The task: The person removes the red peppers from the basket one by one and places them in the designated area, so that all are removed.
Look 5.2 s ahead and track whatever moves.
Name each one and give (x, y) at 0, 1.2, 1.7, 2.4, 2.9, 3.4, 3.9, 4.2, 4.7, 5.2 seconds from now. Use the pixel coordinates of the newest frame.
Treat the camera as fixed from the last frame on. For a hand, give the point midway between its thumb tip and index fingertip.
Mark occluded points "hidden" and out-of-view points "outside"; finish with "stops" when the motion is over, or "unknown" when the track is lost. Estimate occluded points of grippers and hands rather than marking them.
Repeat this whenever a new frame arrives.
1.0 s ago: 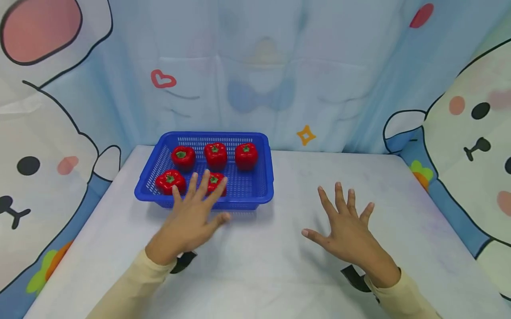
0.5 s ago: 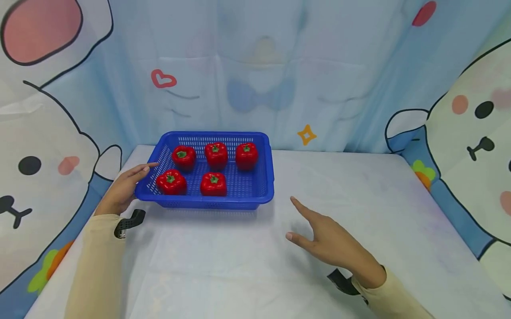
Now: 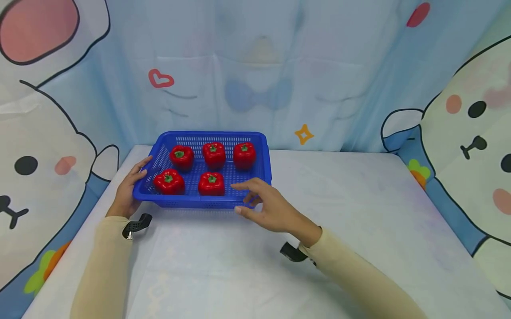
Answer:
red bell pepper: (211, 183) (211, 177) (257, 139) (290, 153) stops
red bell pepper: (169, 183) (169, 183) (169, 183) (169, 183) (169, 183) (169, 183) (166, 181) (167, 182) (169, 182) (200, 162)
right hand: (249, 197) (229, 174) (273, 137) (306, 149) (296, 141) (209, 174) (187, 178) (186, 178) (186, 179) (215, 160)

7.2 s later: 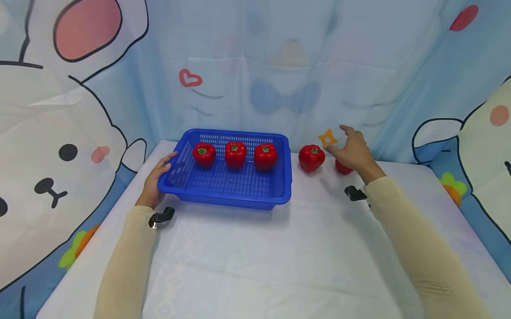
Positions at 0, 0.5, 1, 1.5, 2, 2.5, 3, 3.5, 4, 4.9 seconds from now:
red bell pepper: (265, 158) (265, 158) (263, 158) (263, 157) (264, 151) (303, 133) (393, 143) (386, 164) stops
right hand: (344, 139) (284, 149) (278, 150) (279, 153) (280, 149) (318, 132) (405, 138) (403, 160) (397, 139) (251, 141)

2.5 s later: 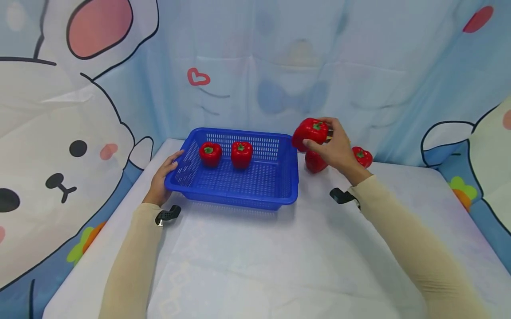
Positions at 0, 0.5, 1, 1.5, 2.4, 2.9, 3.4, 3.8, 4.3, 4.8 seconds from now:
red bell pepper: (311, 134) (403, 145) (394, 166) stops
red bell pepper: (241, 154) (241, 154) (241, 154) (241, 154) (241, 154) (242, 155) (241, 153) (251, 137) (313, 150) (319, 181)
right hand: (325, 133) (415, 140) (412, 162) (406, 141) (258, 141) (258, 150) (257, 148) (269, 132) (328, 145) (334, 176)

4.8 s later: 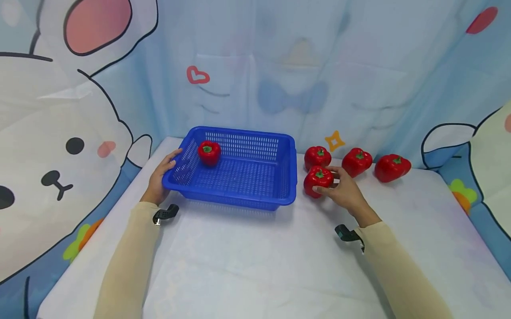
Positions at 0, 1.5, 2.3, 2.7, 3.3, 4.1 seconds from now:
red bell pepper: (209, 153) (209, 153) (207, 152) (209, 152) (210, 150) (299, 164)
right hand: (333, 177) (229, 141) (225, 150) (226, 150) (228, 146) (310, 157)

